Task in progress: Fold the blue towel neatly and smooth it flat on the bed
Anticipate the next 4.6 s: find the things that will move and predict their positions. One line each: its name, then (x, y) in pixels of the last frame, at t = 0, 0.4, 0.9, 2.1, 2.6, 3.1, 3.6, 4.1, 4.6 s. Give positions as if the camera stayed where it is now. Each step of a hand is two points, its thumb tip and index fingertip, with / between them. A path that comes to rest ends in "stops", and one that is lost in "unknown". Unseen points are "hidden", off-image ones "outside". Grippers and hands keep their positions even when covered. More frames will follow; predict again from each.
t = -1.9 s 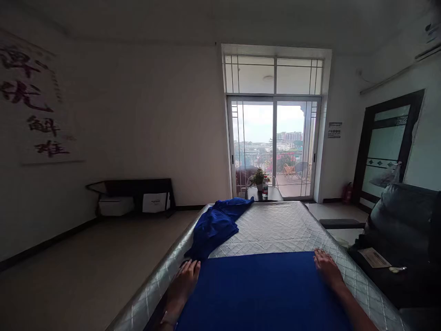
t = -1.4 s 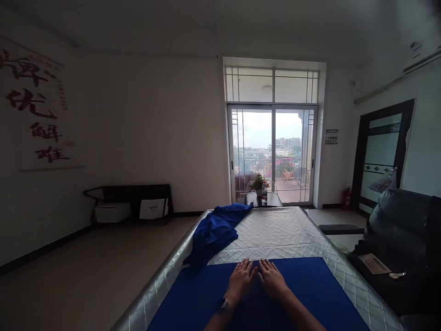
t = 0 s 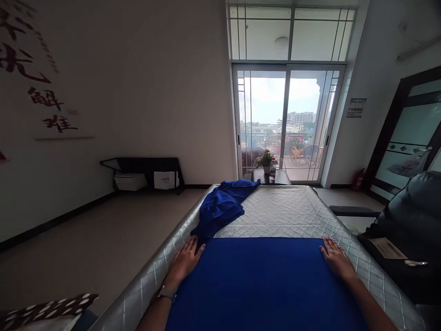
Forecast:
left hand: (201, 247)/(197, 238) (199, 246)/(190, 239) (259, 246)/(257, 236) (200, 247)/(196, 238) (200, 244)/(200, 235) (263, 251)/(261, 241) (235, 251)/(236, 240) (200, 252)/(203, 246) (199, 252)/(202, 245)
right hand: (323, 251)/(324, 240) (325, 251)/(325, 241) (266, 250)/(264, 238) (325, 252)/(325, 240) (324, 249)/(322, 238) (263, 253)/(264, 241) (287, 252)/(288, 240) (324, 252)/(326, 241) (325, 253)/(326, 241)

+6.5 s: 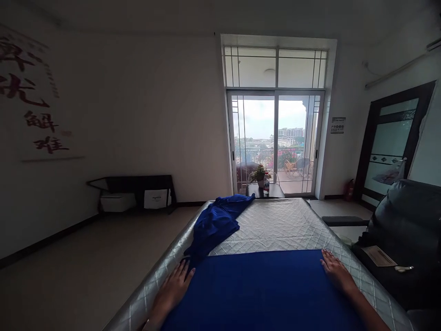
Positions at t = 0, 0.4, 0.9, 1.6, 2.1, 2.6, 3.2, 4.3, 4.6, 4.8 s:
right hand: (322, 264)/(322, 252) (322, 262)/(320, 251) (257, 265)/(258, 253) (302, 263)/(301, 252) (317, 262)/(316, 250) (318, 262)/(317, 250) (306, 259)/(305, 249) (317, 263)/(316, 251) (318, 263)/(318, 251) (320, 265)/(317, 253)

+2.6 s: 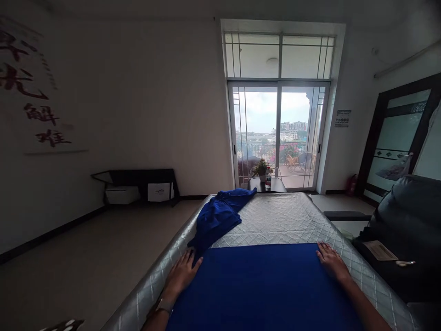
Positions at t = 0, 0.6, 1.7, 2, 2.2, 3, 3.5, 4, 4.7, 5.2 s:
right hand: (319, 256)/(318, 245) (307, 253)/(306, 243) (318, 257)/(317, 246) (319, 257)/(319, 245) (321, 259)/(318, 247) (262, 263)/(260, 250) (299, 257)/(299, 246) (322, 255)/(324, 246) (260, 272)/(261, 257) (295, 271)/(295, 257)

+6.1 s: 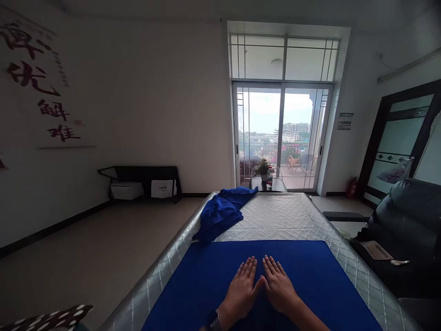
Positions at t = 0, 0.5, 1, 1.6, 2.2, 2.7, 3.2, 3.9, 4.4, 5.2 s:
left hand: (260, 282)/(258, 263) (237, 287)/(235, 267) (177, 313)/(186, 288) (264, 303)/(266, 277) unknown
right hand: (262, 277)/(263, 262) (279, 279)/(280, 263) (334, 281)/(331, 267) (261, 299)/(260, 276) (342, 295)/(338, 276) (323, 279)/(322, 264) unknown

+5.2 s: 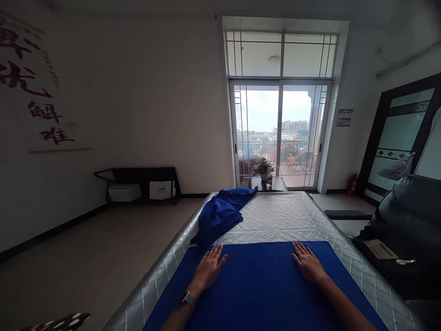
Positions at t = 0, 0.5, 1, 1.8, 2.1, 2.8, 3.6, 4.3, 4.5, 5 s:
left hand: (225, 259)/(223, 247) (198, 259)/(194, 249) (198, 258)/(193, 249) (266, 258)/(264, 248) (263, 258)/(260, 246) (205, 257)/(203, 250) (238, 255)/(237, 244) (258, 257)/(255, 245) (224, 257)/(222, 246) (202, 258)/(199, 250)
right hand: (293, 256)/(294, 245) (323, 256)/(323, 246) (324, 254)/(325, 244) (266, 258)/(264, 246) (267, 257)/(267, 245) (322, 253)/(323, 244) (289, 249)/(288, 239) (269, 256)/(269, 245) (301, 253)/(300, 243) (322, 254)/(322, 243)

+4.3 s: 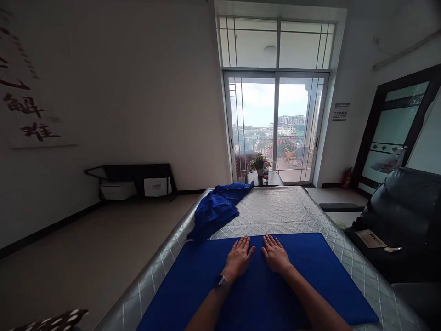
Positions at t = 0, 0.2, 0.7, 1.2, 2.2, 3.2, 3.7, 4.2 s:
left hand: (253, 249)/(250, 237) (220, 249)/(218, 239) (198, 251)/(195, 243) (202, 242)/(192, 235) unknown
right hand: (263, 247)/(264, 237) (294, 243)/(294, 234) (315, 244)/(316, 233) (306, 241)/(305, 230) (286, 256)/(288, 243) (275, 263)/(274, 247) (257, 273)/(257, 256) (330, 276)/(330, 259)

